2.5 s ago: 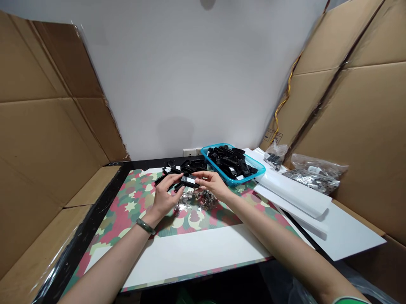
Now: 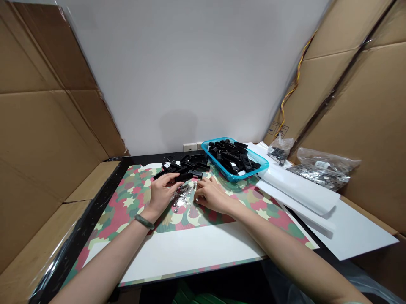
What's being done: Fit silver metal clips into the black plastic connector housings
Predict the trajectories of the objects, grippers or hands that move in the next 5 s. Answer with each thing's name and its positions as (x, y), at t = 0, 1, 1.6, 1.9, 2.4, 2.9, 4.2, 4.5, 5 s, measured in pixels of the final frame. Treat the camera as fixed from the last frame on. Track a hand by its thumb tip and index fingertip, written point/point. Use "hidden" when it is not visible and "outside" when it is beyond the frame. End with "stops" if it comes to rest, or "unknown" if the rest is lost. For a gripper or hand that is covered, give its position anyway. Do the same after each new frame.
black plastic connector housing: (183, 177) (189, 184) (187, 188) (187, 188) (188, 186) (188, 187) (191, 187) (192, 187) (198, 186)
left hand: (183, 180)/(181, 175) (192, 189)/(190, 181) (194, 189)/(196, 186) (191, 188)/(194, 185) (192, 189)/(193, 181) (193, 191)/(193, 180) (191, 188)/(191, 182) (190, 188)/(190, 183) (193, 189)/(192, 178)
right hand: (197, 199)/(197, 202) (195, 181)/(195, 183) (191, 187)/(191, 186) (190, 187)/(191, 187) (191, 187)/(191, 188) (190, 188)/(191, 188) (194, 182)/(187, 180) (194, 181)/(188, 180) (194, 189)/(193, 178)

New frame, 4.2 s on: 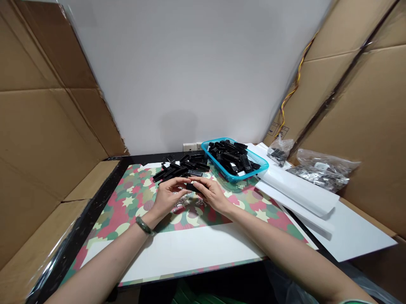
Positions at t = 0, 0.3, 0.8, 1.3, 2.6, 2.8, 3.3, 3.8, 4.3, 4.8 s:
left hand: (191, 189)/(190, 182) (189, 188)/(190, 183) (193, 189)/(191, 179) (190, 187)/(191, 180) (190, 186)/(190, 179) (190, 185)/(188, 177) (186, 182)/(187, 184) (184, 182)/(182, 191) (182, 179)/(184, 186) (186, 180)/(183, 193)
right hand: (194, 182)/(187, 180) (194, 181)/(188, 180) (193, 189)/(193, 178) (193, 193)/(187, 186) (193, 193)/(186, 183) (192, 189)/(189, 179) (190, 187)/(187, 178) (189, 189)/(188, 174) (190, 187)/(190, 172) (191, 186)/(192, 171)

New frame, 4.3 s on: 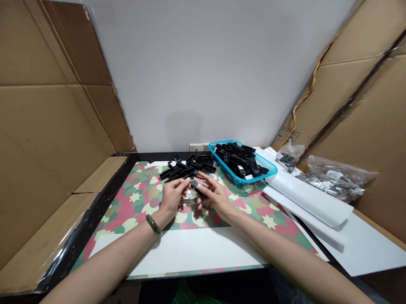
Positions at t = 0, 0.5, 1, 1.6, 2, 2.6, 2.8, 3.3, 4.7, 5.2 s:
black plastic connector housing: (198, 187) (200, 188) (198, 188) (197, 185) (194, 184) (175, 177) (175, 178) (184, 180) (189, 184) (189, 184)
left hand: (190, 178)/(190, 186) (194, 180)/(189, 193) (192, 180)/(189, 194) (197, 187)/(197, 180) (200, 191)/(197, 178) (183, 175)/(183, 171) (183, 175)/(183, 171) (189, 182)/(189, 176) (193, 185)/(194, 181) (193, 186)/(193, 181)
right hand: (197, 187)/(197, 172) (199, 186)/(199, 171) (198, 187)/(198, 172) (202, 182)/(200, 172) (202, 182)/(201, 175) (187, 204)/(186, 202) (187, 202)/(187, 203) (196, 182)/(196, 181) (204, 181)/(201, 185) (204, 183)/(202, 189)

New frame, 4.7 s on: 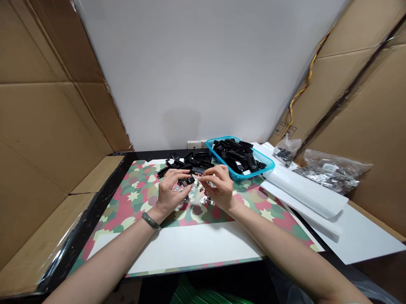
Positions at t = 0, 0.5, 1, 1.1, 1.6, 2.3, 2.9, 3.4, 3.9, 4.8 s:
black plastic connector housing: (187, 181) (187, 181) (187, 181) (188, 181) (189, 181) (188, 181) (192, 180) (200, 189) stops
right hand: (202, 178)/(199, 182) (202, 180)/(200, 185) (197, 177)/(198, 179) (197, 177)/(198, 179) (196, 179)/(197, 182) (194, 181)/(195, 185) (195, 185)/(189, 181) (192, 191)/(190, 181) stops

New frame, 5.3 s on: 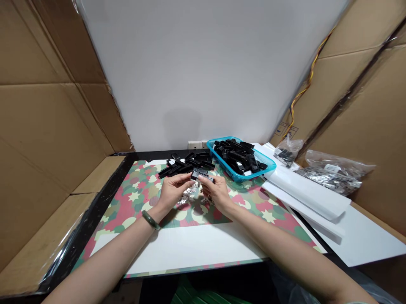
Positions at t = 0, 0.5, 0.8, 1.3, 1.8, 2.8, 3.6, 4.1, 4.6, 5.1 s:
black plastic connector housing: (202, 177) (198, 182) (197, 182) (198, 181) (197, 182) hidden (257, 165) stops
black plastic connector housing: hidden (200, 171) (200, 171) (200, 171) (200, 171) (200, 171) (200, 171) (199, 171) (198, 181) (197, 179)
left hand: (195, 181)/(192, 175) (190, 179)/(193, 177) (190, 177)/(191, 186) (188, 175)/(191, 183) (189, 177)/(191, 184) (187, 175)/(188, 175) (181, 174)/(184, 173) (188, 178)/(188, 170) (193, 182)/(192, 173) (193, 179)/(189, 172)
right hand: (198, 176)/(204, 188) (197, 175)/(203, 185) (197, 174)/(200, 183) (201, 168)/(201, 184) (203, 169)/(201, 184) (231, 152)/(231, 142) (212, 166)/(208, 166) (199, 171)/(198, 171) (204, 179)/(198, 180) (204, 180)/(201, 175)

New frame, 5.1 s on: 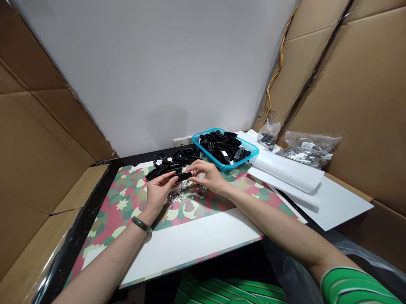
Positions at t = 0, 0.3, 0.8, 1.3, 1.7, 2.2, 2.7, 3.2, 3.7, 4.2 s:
black plastic connector housing: (183, 177) (176, 173) (178, 174) (180, 176) (181, 180) (184, 178) (184, 178) (182, 177) (181, 179) (178, 179)
small silver metal clip: hidden hidden (192, 180) (190, 176) (184, 181) (182, 182) (183, 181) (181, 183) (181, 182) hidden
left hand: (179, 177)/(175, 170) (176, 176)/(170, 168) (177, 179)/(173, 171) (179, 180)/(177, 173) (180, 183)/(185, 177) (181, 183)/(185, 177) (184, 184)/(184, 178) (181, 183)/(182, 178) (180, 183)/(181, 178) (179, 184)/(179, 176)
right hand: (190, 176)/(187, 171) (194, 182)/(197, 184) (195, 181)/(194, 184) (190, 178)/(191, 177) (184, 180)/(185, 181) (184, 180)/(185, 183) (184, 180)/(185, 184) (183, 183)/(182, 185) (183, 181)/(182, 183) (181, 187)/(177, 185)

